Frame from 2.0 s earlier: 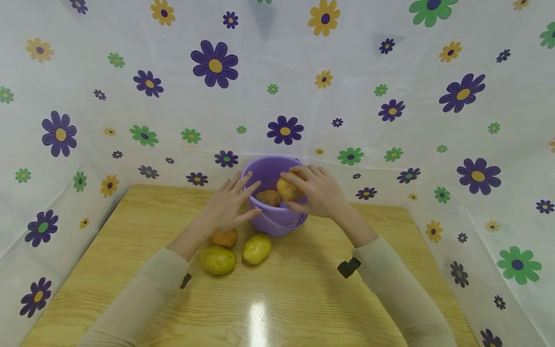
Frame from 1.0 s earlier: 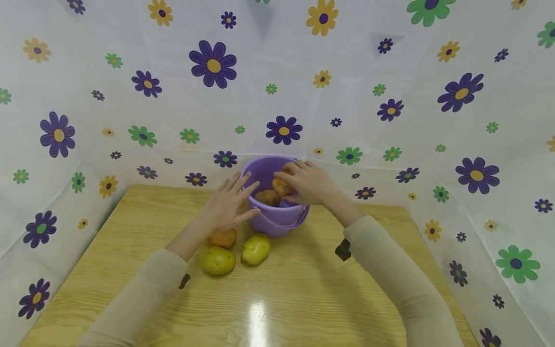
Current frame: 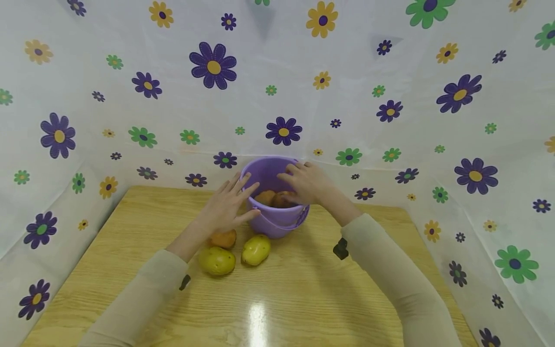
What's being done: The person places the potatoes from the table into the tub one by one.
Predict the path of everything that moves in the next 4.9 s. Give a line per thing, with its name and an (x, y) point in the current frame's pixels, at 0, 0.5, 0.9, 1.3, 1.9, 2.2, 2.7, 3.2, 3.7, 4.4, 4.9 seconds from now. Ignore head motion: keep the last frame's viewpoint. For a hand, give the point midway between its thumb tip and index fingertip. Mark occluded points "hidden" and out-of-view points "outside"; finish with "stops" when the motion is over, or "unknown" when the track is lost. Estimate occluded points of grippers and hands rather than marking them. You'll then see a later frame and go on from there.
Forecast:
right hand: (282, 186) (284, 188) (284, 193) (281, 203) (278, 219) (278, 227) (272, 246) (263, 264) (255, 266) (249, 258) (251, 258)

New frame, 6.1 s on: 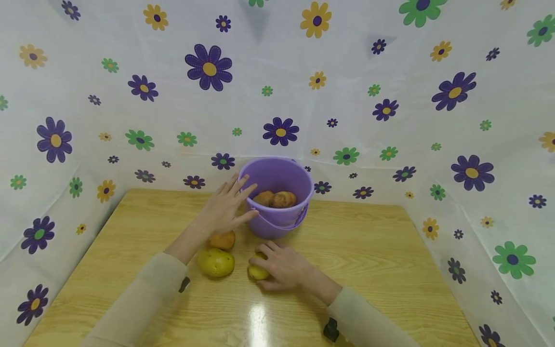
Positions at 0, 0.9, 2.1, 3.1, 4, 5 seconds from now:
small yellow potato: (259, 267) (265, 271) (277, 243) (282, 198) (282, 183) (265, 204)
right hand: (256, 269) (262, 274) (274, 249) (278, 202) (279, 187) (282, 183)

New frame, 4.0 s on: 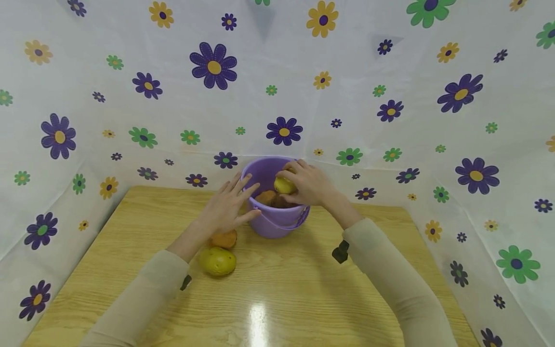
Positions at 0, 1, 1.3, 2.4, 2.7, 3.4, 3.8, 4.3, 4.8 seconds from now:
small yellow potato: (285, 183) (268, 204) stops
right hand: (281, 187) (285, 183) (286, 184) (294, 193) (297, 194) (299, 194) unknown

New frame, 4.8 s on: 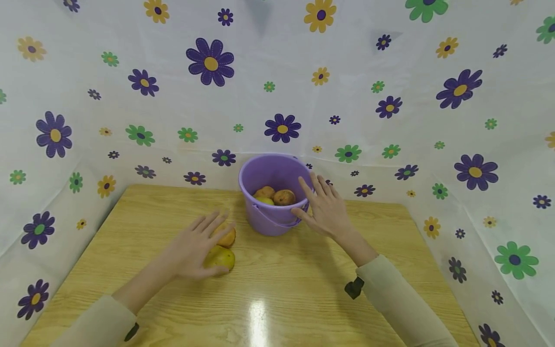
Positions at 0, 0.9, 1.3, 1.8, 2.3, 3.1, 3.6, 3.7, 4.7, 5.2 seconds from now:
large yellow potato: (217, 259) (217, 259) (217, 259) (218, 260) (217, 261) (218, 264) (224, 262) (226, 260) (247, 237) (260, 223)
left hand: (235, 244) (231, 267) (231, 268) (230, 266) (230, 266) (229, 266) (236, 263) (238, 261) (257, 240) (268, 226)

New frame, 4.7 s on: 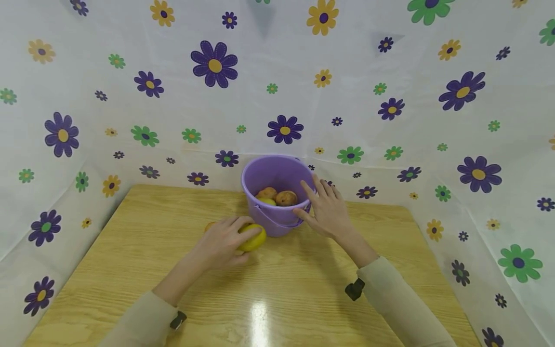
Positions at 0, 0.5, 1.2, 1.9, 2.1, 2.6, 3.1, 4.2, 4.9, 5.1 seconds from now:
large yellow potato: (249, 237) (262, 223) (268, 202) (273, 187) (274, 183) (274, 178) (274, 180) (265, 186) stops
left hand: (259, 240) (270, 227) (277, 208) (282, 193) (283, 189) (283, 183) (283, 183) (273, 188) (252, 197) (245, 198)

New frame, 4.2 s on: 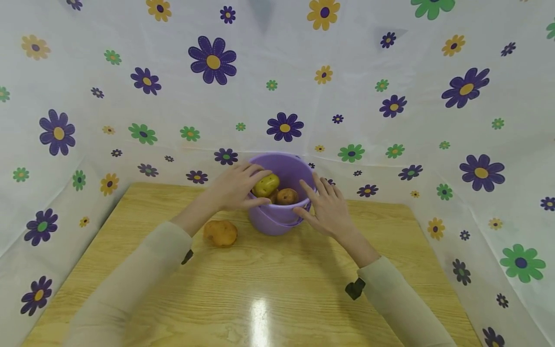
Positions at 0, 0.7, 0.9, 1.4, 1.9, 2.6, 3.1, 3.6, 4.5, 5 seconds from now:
lumpy orange-brown potato: (220, 232) (220, 232) (220, 232) (220, 232) (220, 232) (222, 234) (222, 234) (221, 227) (222, 209) (224, 194)
left hand: (273, 186) (252, 196) (245, 197) (236, 205) (236, 219) (235, 230) (233, 230) (232, 224) (233, 207) (234, 193)

